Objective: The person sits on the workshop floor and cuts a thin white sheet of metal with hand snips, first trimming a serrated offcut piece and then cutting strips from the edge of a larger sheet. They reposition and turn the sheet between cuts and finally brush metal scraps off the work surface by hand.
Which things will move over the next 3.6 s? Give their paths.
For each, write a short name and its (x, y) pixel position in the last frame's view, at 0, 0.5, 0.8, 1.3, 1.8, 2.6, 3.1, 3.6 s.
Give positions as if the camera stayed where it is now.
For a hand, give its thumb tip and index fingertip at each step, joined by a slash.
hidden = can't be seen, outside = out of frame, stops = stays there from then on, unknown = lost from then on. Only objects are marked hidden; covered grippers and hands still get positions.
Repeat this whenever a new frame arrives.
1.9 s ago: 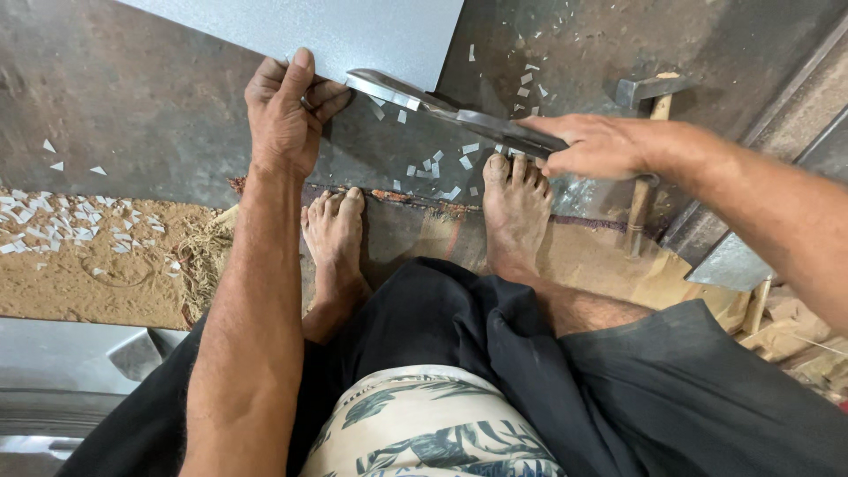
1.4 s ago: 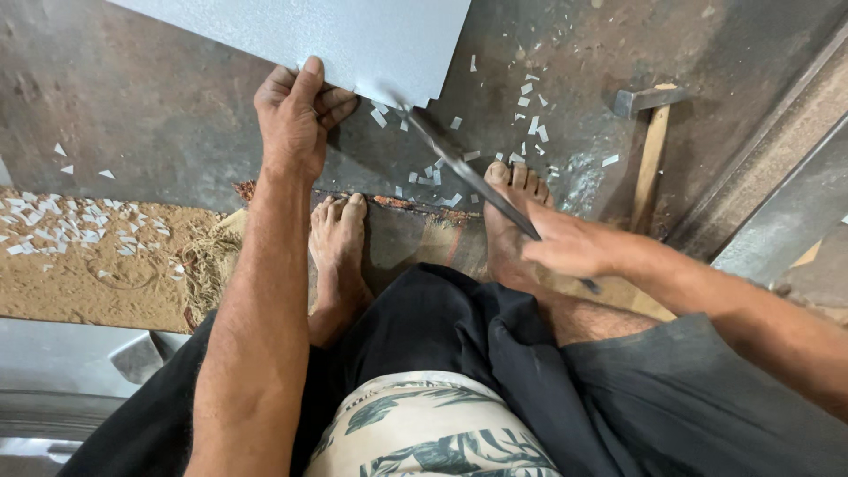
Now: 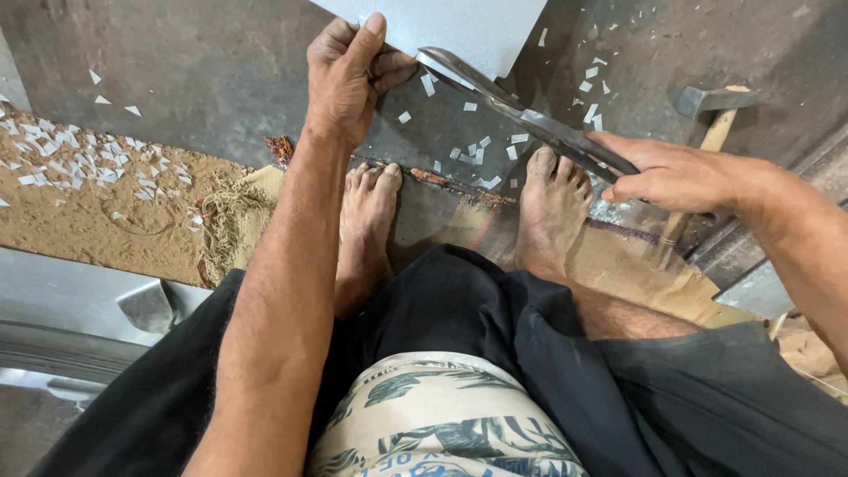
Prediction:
large metal hand snips: (519, 114) (518, 112) (515, 111) (574, 129) (581, 125) (596, 112) (595, 115) (573, 204)
large silvery metal sheet: (448, 23) (447, 24) (439, 21) outside outside outside outside outside
left hand: (375, 22)/(385, 28) (374, 22)/(384, 29) (373, 22)/(382, 29) (479, 20)/(480, 37) (525, 52)/(521, 63) (531, 52)/(527, 63) (530, 53)/(526, 63) (560, 56)/(539, 57)
right hand: (608, 198)/(577, 148) (593, 176)/(585, 148) (590, 160)/(583, 138) (588, 209)/(581, 222) (618, 191)/(624, 179) (650, 204)/(629, 175) (641, 201)/(617, 154) (600, 288)/(582, 266)

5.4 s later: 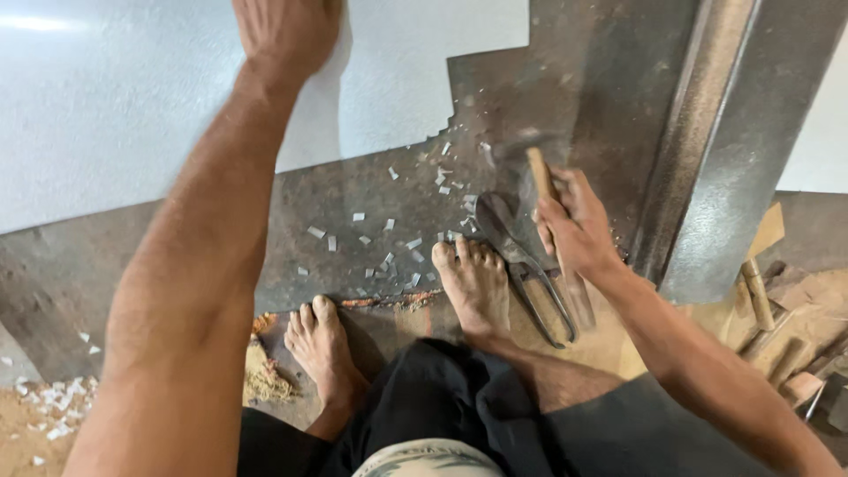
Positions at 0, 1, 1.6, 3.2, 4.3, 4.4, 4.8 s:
large silvery metal sheet: (172, 86) (38, 35) outside outside (253, 96) (266, 84) (276, 93)
wooden-handled metal hammer: (545, 188) (563, 216) stops
left hand: outside/(317, 2) (100, 216)/(92, 174) (222, 187)/(202, 144) unknown
right hand: (543, 203)/(544, 176) (646, 137)/(630, 133) (442, 47)/(444, 70) (505, 149)/(515, 140) (575, 160)/(582, 137) (573, 171)/(584, 141) (602, 108)/(628, 56)

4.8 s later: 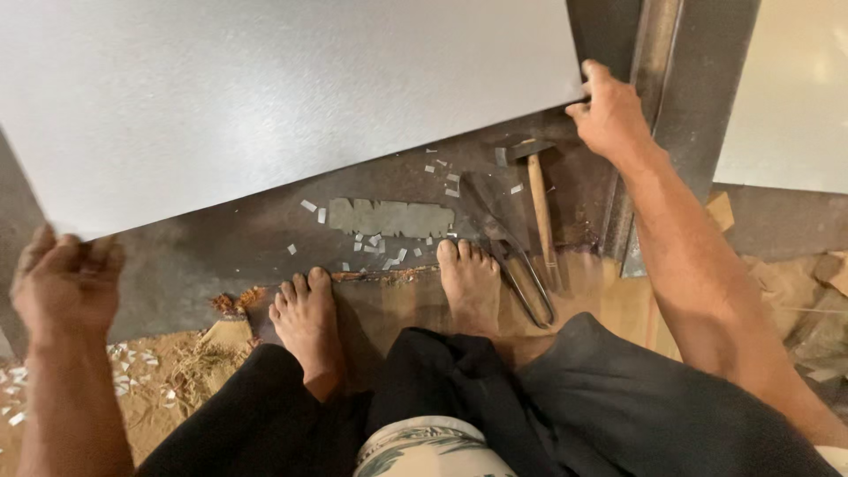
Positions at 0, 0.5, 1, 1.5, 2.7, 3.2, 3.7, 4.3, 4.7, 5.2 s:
large metal hand snips: (501, 241) (503, 229) (507, 226) (339, 251) (400, 210) (590, 168) (588, 187) stops
large silvery metal sheet: (285, 86) (370, 71) (363, 57) (367, 70) (376, 65) (339, 47) (269, 33) (255, 129) (261, 130) (286, 95)
left hand: (81, 242)/(58, 225) (252, 229)/(239, 210) (260, 222)/(238, 206) (259, 223)/(254, 221) (153, 263)/(160, 262) (238, 214)/(236, 211) (312, 279)/(302, 264) (315, 289)/(310, 283) (313, 296)/(308, 291) (200, 211)/(202, 179)
right hand: (566, 113)/(585, 69) (531, 304)/(537, 295) (568, 281)/(566, 267) (433, 265)/(425, 265) (456, 248)/(468, 262) (569, 225)/(583, 217) (615, 84)/(561, 75) (476, 192)/(480, 160) (465, 190)/(469, 160) (452, 190)/(459, 167)

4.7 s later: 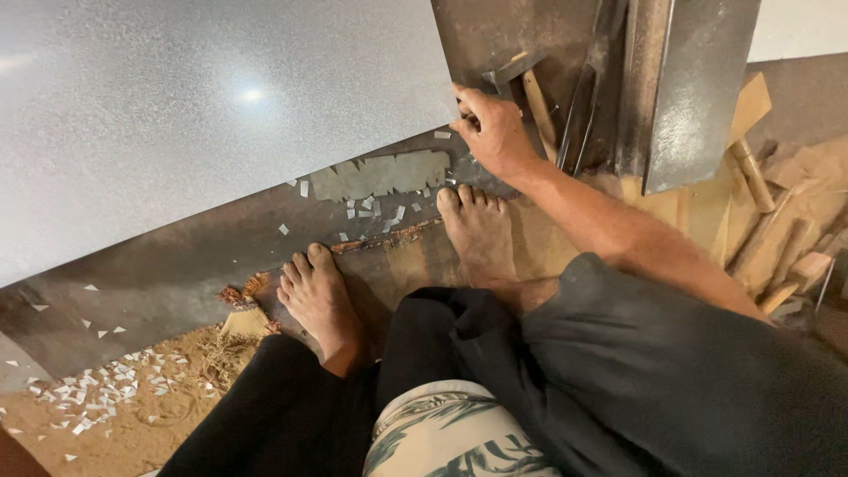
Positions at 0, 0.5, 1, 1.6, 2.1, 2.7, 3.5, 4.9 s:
large silvery metal sheet: (205, 99) (220, 50) outside outside (198, 78) (198, 78) (198, 78) (248, 67)
serrated grey metal offcut: (379, 175) (379, 175) (403, 178) (380, 96) (403, 113) (400, 115) (373, 123) (383, 104)
left hand: (319, 269)/(313, 264) (165, 205)/(157, 170) (373, 204)/(377, 161) (355, 127)/(362, 75) (380, 155)/(391, 110) (390, 150)/(402, 114) (431, 152)/(421, 134) (395, 104)/(404, 107)
right hand: (455, 124)/(454, 86) (441, 127)/(445, 98) (423, 126)/(425, 92) (424, 124)/(427, 92) (435, 130)/(444, 97) (438, 128)/(445, 102) (431, 119)/(444, 103) (549, 174)/(582, 152)

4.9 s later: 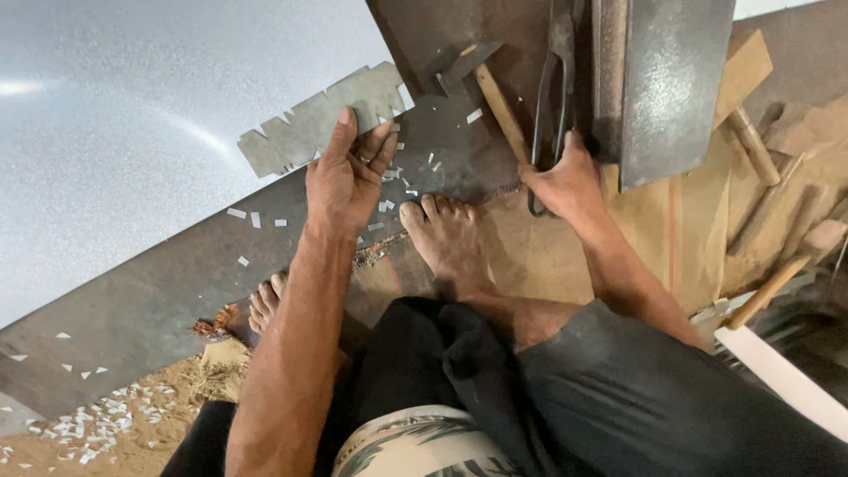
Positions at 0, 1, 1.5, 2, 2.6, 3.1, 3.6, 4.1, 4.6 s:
large metal hand snips: (559, 66) (443, 117) (447, 121) (446, 124) (428, 122) (430, 117) (412, 121) (416, 120) (409, 117)
large silvery metal sheet: (166, 106) (137, 118) (129, 112) (131, 106) (118, 129) (114, 128) (117, 129) (118, 136) (107, 130)
serrated grey metal offcut: (325, 122) (317, 71) (319, 69) (321, 68) (313, 71) (315, 68) (317, 67) (320, 64) (314, 58)
left hand: (342, 118)/(354, 118) (348, 63)/(364, 70) (350, 63)/(365, 71) (349, 64)/(364, 68) (355, 63)/(368, 67) (356, 58)/(369, 62) (357, 58)/(370, 64) (363, 55)/(371, 58) (309, 81)/(331, 87)
right hand: (528, 165)/(563, 137) (485, 223)/(480, 177) (468, 202)/(469, 206) (487, 231)/(463, 174) (475, 223)/(456, 156) (470, 220)/(455, 164) (471, 230)/(443, 162) (457, 222)/(440, 180) (460, 227)/(437, 158)

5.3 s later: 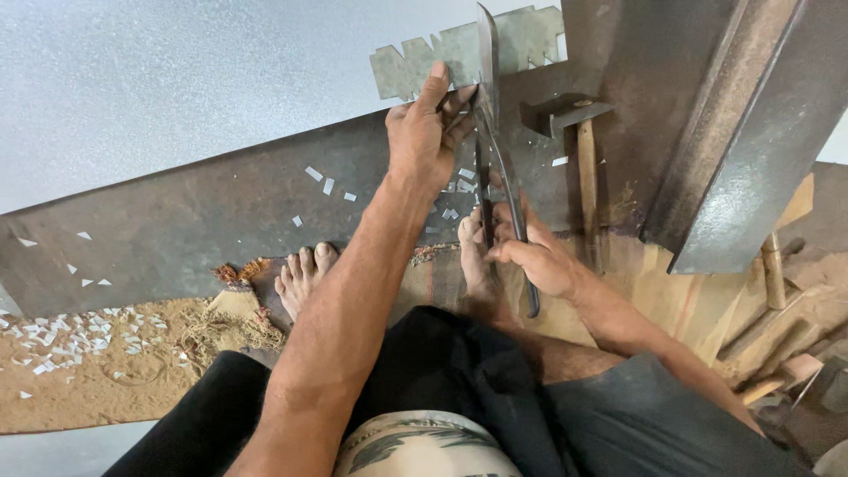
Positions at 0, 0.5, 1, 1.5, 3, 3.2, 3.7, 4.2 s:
large metal hand snips: (490, 139) (489, 141) (459, 144) (461, 143) (476, 121) (480, 140) (498, 130) (493, 164)
serrated grey metal offcut: (466, 53) (463, 54) (484, 37) (481, 38) outside stops
left hand: (437, 72)/(449, 82) (399, 82)/(413, 88) (407, 78)/(415, 88) (413, 77)/(420, 92) (446, 43)/(456, 60) (414, 75)/(427, 83) (410, 85)/(426, 96) (413, 72)/(432, 77)
right hand: (504, 253)/(490, 186) (497, 251)/(486, 177) (486, 258)/(459, 211) (485, 252)/(466, 188) (464, 226)/(458, 177) (525, 241)/(488, 174) (558, 199)/(528, 164) (517, 264)/(495, 194)

